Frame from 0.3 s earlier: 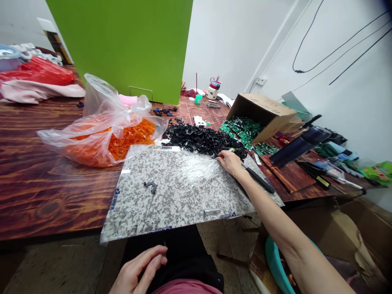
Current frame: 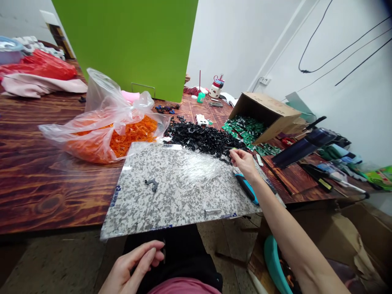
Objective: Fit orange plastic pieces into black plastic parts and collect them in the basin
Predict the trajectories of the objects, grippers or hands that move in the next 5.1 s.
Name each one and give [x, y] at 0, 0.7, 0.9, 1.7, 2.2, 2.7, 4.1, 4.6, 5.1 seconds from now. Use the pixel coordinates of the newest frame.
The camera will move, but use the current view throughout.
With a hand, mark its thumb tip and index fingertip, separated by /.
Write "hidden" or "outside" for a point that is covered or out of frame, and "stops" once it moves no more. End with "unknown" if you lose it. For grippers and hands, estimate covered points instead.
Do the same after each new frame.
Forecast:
black plastic part: [229, 154] [178, 216] [171, 217] [171, 217] [171, 216] [170, 219] [168, 227] [165, 240] [167, 234]
clear plastic strip: hidden hidden hidden [217, 184] [169, 225] [170, 232] hidden hidden hidden
left hand: [153, 252]/[163, 246] [176, 216]/[183, 221] [170, 219]/[177, 225] [166, 218]/[179, 221] [166, 222]/[170, 241] [168, 224]/[176, 237] [165, 230]/[165, 252] [167, 237]/[173, 251] [162, 232]/[171, 238]
right hand: [230, 150]/[228, 155] [197, 192]/[194, 194] [225, 167]/[221, 168] [222, 189]/[220, 186] [177, 230]/[172, 231] [177, 233]/[170, 235] [176, 229]/[172, 226] [172, 243]/[180, 230] [172, 238]/[179, 233]

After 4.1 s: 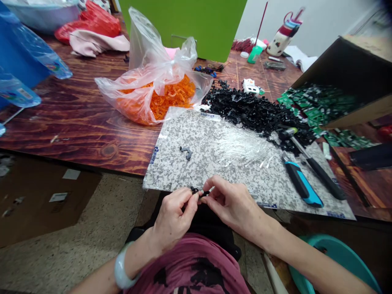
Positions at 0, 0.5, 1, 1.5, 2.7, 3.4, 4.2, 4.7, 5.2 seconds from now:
black plastic part: [200, 194] [196, 204] [198, 199] [197, 196] [196, 188] [190, 193] [177, 164] [174, 160] [174, 167]
left hand: [196, 195]/[195, 214] [197, 202]/[202, 216] [193, 196]/[200, 204] [195, 198]/[201, 208] [196, 195]/[200, 206] [189, 197]/[189, 214] [171, 169]/[178, 172] [168, 161]/[176, 169] [164, 164]/[177, 177]
right hand: [207, 198]/[204, 194] [202, 209]/[212, 201] [204, 205]/[211, 203] [204, 203]/[203, 201] [205, 189]/[199, 185] [195, 193]/[195, 200] [180, 111]/[183, 117] [178, 96]/[180, 98] [189, 126]/[194, 124]

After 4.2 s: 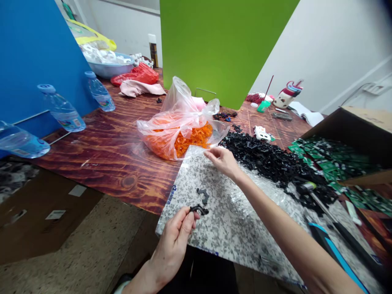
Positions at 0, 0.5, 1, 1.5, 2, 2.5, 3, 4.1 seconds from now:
black plastic part: [198, 210] [196, 205] [198, 217] [210, 228] [212, 231] [212, 235] [215, 247] [218, 253]
orange plastic piece: hidden hidden [212, 171] [216, 234] [214, 235] [213, 240] [215, 254] [218, 259]
left hand: [193, 217]/[198, 219] [192, 207]/[198, 217] [190, 212]/[199, 228] [210, 239]/[213, 246] [214, 243]/[216, 250] [209, 244]/[214, 253] [212, 258]/[218, 269] [215, 264]/[220, 280]
right hand: [205, 154]/[205, 158] [200, 136]/[201, 138] [215, 173]/[218, 171] [228, 238]/[222, 233] [226, 241]/[221, 233] [223, 247]/[218, 236] [223, 255]/[217, 250] [225, 263]/[220, 262]

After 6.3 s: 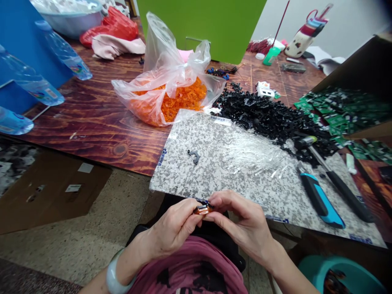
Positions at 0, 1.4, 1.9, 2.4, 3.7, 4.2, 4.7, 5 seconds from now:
black plastic part: [202, 207] [202, 213] [203, 214] [203, 216] hidden hidden hidden hidden
black plastic part: hidden hidden hidden hidden hidden hidden [300, 148] [286, 149]
right hand: [210, 217]/[212, 209] [208, 217]/[205, 215] [209, 218]/[206, 218] [211, 223]/[208, 217] outside [307, 154]/[304, 150] [305, 151]/[303, 146] [297, 148]/[288, 152]

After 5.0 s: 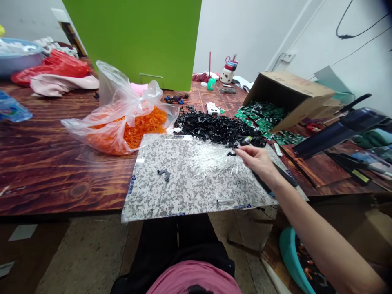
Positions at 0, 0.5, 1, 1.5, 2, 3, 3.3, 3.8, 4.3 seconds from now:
black plastic part: [233, 151] [188, 190] [182, 197] [177, 200] [181, 201] [181, 205] [182, 204] [185, 204] [181, 203]
clear plastic strip: hidden hidden hidden [233, 169] [180, 211] [179, 216] [180, 215] [180, 213] [181, 212]
right hand: [237, 149]/[235, 153] [192, 185]/[191, 190] [233, 167]/[232, 172] [240, 167]/[240, 170] [186, 217]/[183, 219] [185, 218]/[183, 222] [185, 218]/[183, 222] [185, 218]/[183, 223] [183, 217]/[185, 215]

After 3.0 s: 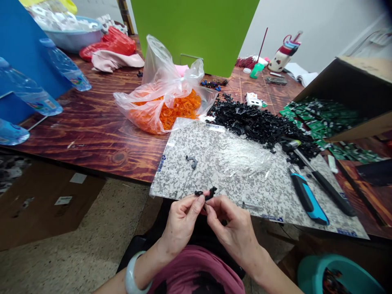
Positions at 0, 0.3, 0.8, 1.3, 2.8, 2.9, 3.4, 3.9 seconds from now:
black plastic part: [207, 194] [209, 194] [211, 195] [208, 193] [202, 202] stops
left hand: [203, 199]/[210, 213] [205, 199]/[211, 212] [207, 201]/[210, 217] [204, 195]/[211, 206] [198, 201]/[204, 209] [197, 202]/[204, 207] [196, 200]/[203, 205] [199, 203]/[200, 217]
right hand: [210, 209]/[207, 212] [210, 209]/[207, 212] [211, 209]/[207, 213] [208, 207]/[210, 206] [209, 211]/[215, 208] [208, 210]/[214, 207] [207, 208]/[207, 199] [207, 209]/[207, 211]

